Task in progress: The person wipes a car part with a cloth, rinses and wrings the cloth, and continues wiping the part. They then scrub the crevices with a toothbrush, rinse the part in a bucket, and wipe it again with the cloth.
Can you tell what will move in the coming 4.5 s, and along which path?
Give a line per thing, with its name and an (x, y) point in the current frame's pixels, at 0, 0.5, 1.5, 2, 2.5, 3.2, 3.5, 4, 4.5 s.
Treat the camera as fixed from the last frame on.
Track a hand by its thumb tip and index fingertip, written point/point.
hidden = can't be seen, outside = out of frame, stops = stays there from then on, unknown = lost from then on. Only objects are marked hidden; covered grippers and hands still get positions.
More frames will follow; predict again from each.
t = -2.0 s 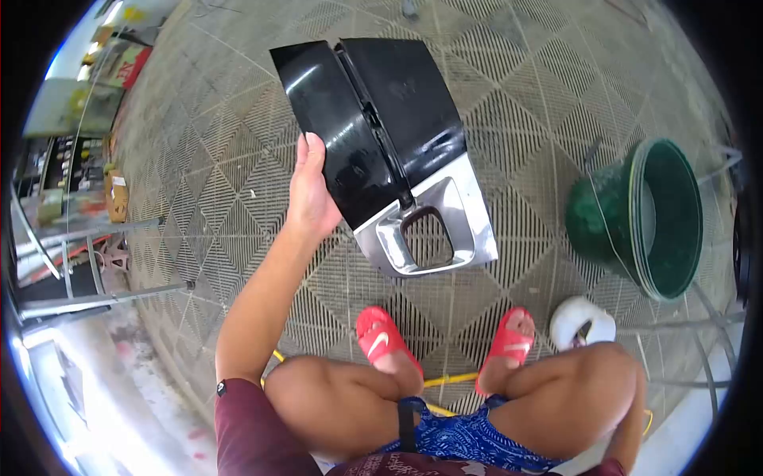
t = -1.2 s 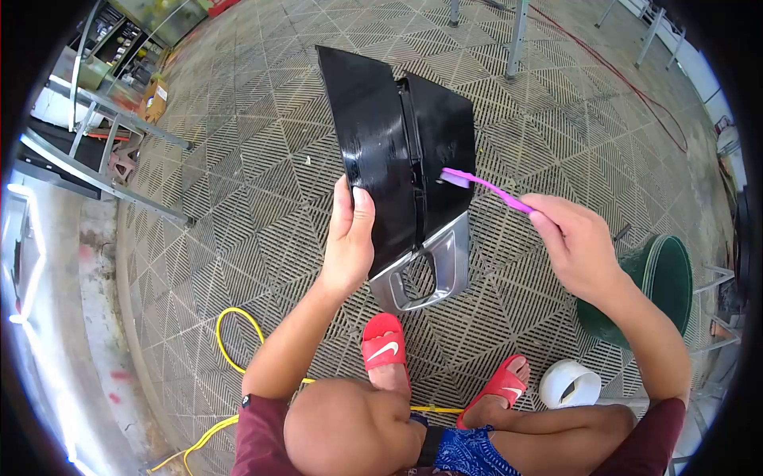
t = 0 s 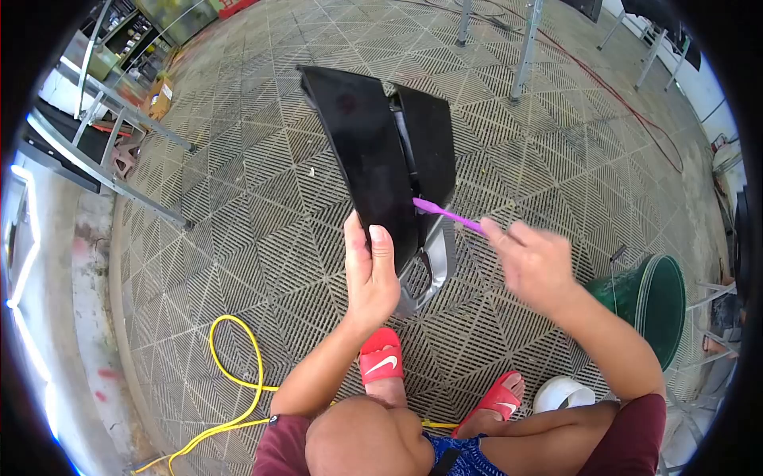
black and chrome car trim panel: (397, 181) (400, 186) (438, 197) (452, 218) (462, 222) (425, 202) (421, 180) (392, 161) (414, 166)
purple toothbrush: (459, 219) (529, 207) (478, 231) (483, 227) (493, 234) (492, 230) (450, 235) (441, 225) (456, 227)
left hand: (379, 221)/(374, 192) (364, 229)/(362, 202) (398, 227)/(400, 204) (419, 235)/(421, 216) (425, 237)/(428, 217) (373, 215)/(378, 196) (385, 228)/(381, 201) (377, 229)/(369, 202) (393, 229)/(384, 205)
right hand: (500, 243)/(490, 224) (547, 230)/(545, 210) (513, 237)/(521, 239) (512, 226)/(514, 216) (522, 239)/(527, 234) (519, 253)/(517, 255) (461, 268)/(452, 280) (470, 260)/(464, 277) (478, 251)/(481, 243)

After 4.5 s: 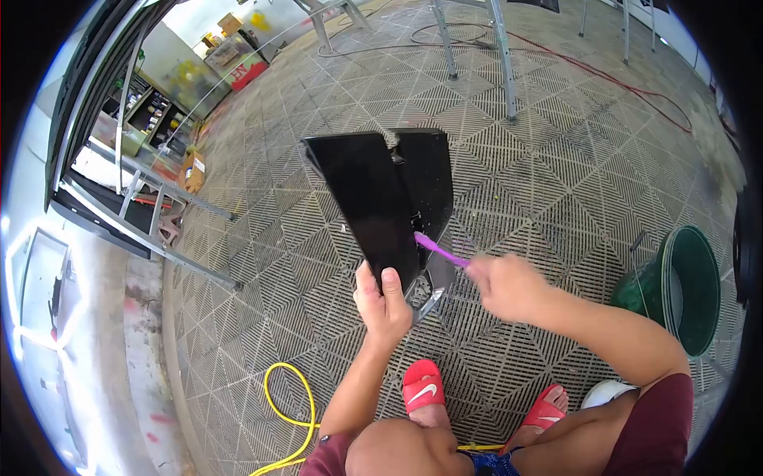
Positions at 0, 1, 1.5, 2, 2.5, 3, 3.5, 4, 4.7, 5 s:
black and chrome car trim panel: (396, 214) (391, 225) (383, 221) (370, 233) (397, 243) (392, 239) (432, 243) (452, 206) (353, 184) (300, 192)
purple toothbrush: (448, 256) (424, 251) (439, 255) (456, 283) (442, 257) (433, 257) (519, 194) (552, 183) (429, 241) (410, 259)
left hand: (386, 267)/(379, 249) (360, 269)/(353, 251) (364, 272)/(356, 250) (327, 263)/(323, 248) (337, 263)/(340, 246) (347, 264)/(347, 251) (362, 212)/(379, 200) (330, 302)/(407, 236) (387, 282)/(387, 249) (373, 285)/(368, 245)
right hand: (469, 273)/(475, 266) (444, 273)/(452, 278) (469, 267)/(479, 275) (482, 288)/(490, 285) (473, 259)/(489, 257) (468, 272)/(481, 275) (491, 242)/(504, 222) (513, 196)/(515, 200) (463, 251)/(462, 239) (434, 278)/(444, 276)

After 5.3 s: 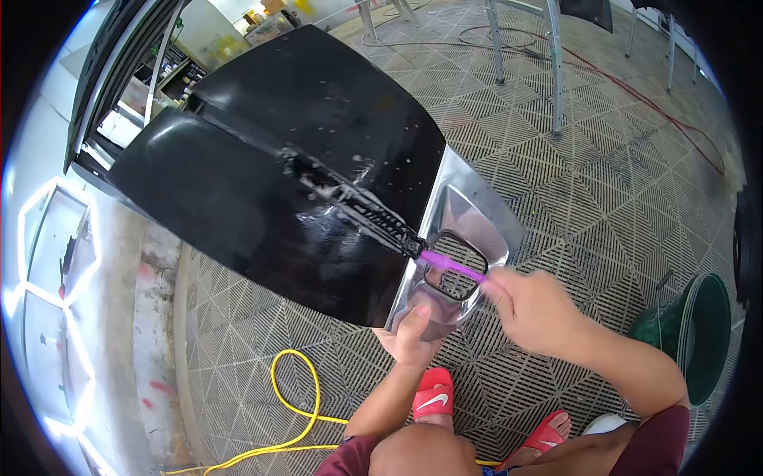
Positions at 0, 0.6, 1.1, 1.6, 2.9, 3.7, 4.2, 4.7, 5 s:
black and chrome car trim panel: (334, 190) (351, 197) (357, 198) (354, 197) (477, 205) (500, 229) (506, 232) (505, 225) (403, 189)
purple toothbrush: (460, 269) (453, 280) (484, 250) (459, 289) (520, 250) (532, 266) (526, 278) (520, 291) (498, 282)
left hand: (415, 304)/(410, 257) (422, 301)/(417, 256) (414, 309)/(426, 250) (428, 312)/(421, 261) (459, 315)/(466, 281) (456, 322)/(472, 291) (456, 328)/(476, 294) (453, 335)/(476, 294) (433, 327)/(444, 270)
right hand: (487, 287)/(503, 293) (482, 297)/(497, 299) (515, 275)/(520, 296) (472, 305)/(482, 335) (544, 237)/(548, 233) (559, 245)/(562, 245) (544, 262)/(558, 255) (547, 282)/(559, 277) (527, 298)/(533, 312)

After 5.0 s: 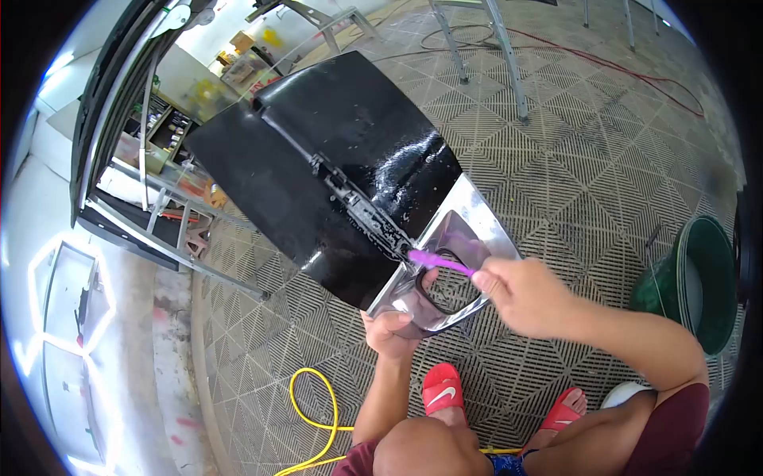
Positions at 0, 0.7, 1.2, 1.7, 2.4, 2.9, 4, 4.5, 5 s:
black and chrome car trim panel: (355, 200) (337, 203) (383, 206) (400, 194) (476, 229) (480, 240) (552, 233) (528, 189) (561, 198)
purple toothbrush: (449, 264) (424, 269) (451, 167) (445, 188) (516, 205) (524, 216) (601, 126) (722, 295) (645, 409)
left hand: (401, 314)/(405, 263) (406, 307)/(392, 279) (414, 306)/(408, 265) (440, 309)/(434, 275) (416, 327)/(433, 297) (413, 326)/(430, 303) (424, 314)/(448, 206) (450, 98)/(469, 98) (486, 140)/(510, 128)
right hand: (478, 274)/(492, 287) (447, 282)/(456, 286) (476, 189)/(491, 201) (470, 205)/(488, 214) (538, 186)/(544, 179) (545, 204)/(555, 197) (585, 191)/(571, 171) (722, 334)/(713, 329) (645, 423)/(647, 421)

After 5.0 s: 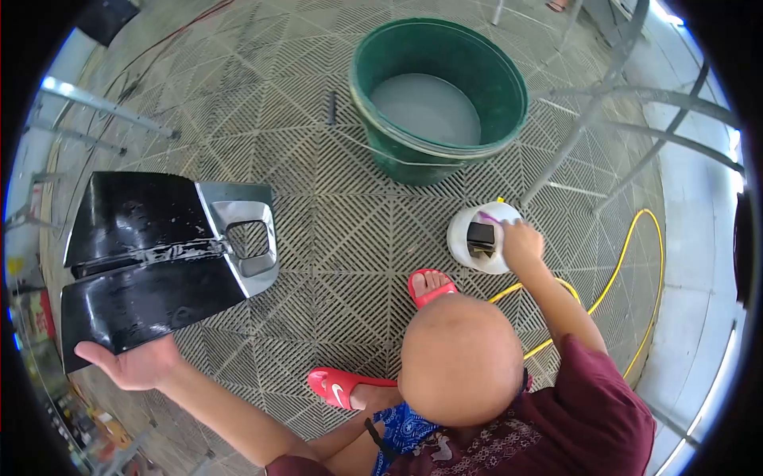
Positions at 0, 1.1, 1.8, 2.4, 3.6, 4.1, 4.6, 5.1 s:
black and chrome car trim panel: (165, 256) (85, 346) (99, 342) (85, 346) (97, 323) (96, 339) (79, 358) (93, 349)
purple toothbrush: (494, 221) (83, 317) (97, 308) (85, 317) (113, 281) (91, 289) (96, 305) (95, 314)
left hand: (81, 344)/(85, 290) (95, 394)/(68, 313) (97, 372)/(78, 312) (99, 381)/(73, 329) (105, 340)/(87, 302) (94, 359)/(75, 333) (102, 396)/(70, 361) (107, 385)/(80, 362)
right hand: (508, 230)/(509, 225) (122, 317)/(72, 313) (126, 301)/(85, 303) (136, 332)/(82, 318) (162, 296)/(107, 276) (145, 303)/(90, 292) (139, 318)/(91, 295) (143, 318)/(92, 317)

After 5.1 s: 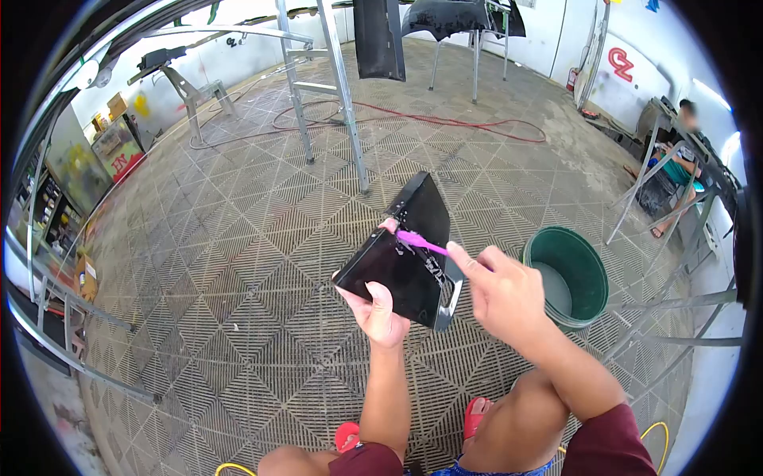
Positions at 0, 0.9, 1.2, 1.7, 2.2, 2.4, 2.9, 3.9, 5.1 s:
black and chrome car trim panel: (409, 256) (409, 255) (408, 247) (420, 251) (428, 257) (425, 255) (409, 258) (413, 254) (402, 255)
purple toothbrush: (436, 249) (454, 257) (458, 260) (437, 273) (436, 262) (424, 250) (442, 275) (445, 271) (417, 244)
left hand: (378, 277)/(351, 245) (393, 296)/(376, 254) (397, 299)/(393, 245) (386, 292)/(358, 250) (362, 279)/(366, 236) (359, 278)/(365, 234) (401, 300)/(380, 259) (406, 299)/(390, 270) (348, 286)/(347, 235)
right hand: (475, 276)/(450, 249) (496, 281)/(474, 251) (496, 286)/(476, 252) (460, 296)/(440, 275) (466, 288)/(451, 254) (462, 280)/(445, 246) (473, 301)/(456, 274) (473, 293)/(452, 276) (444, 271)/(433, 240)

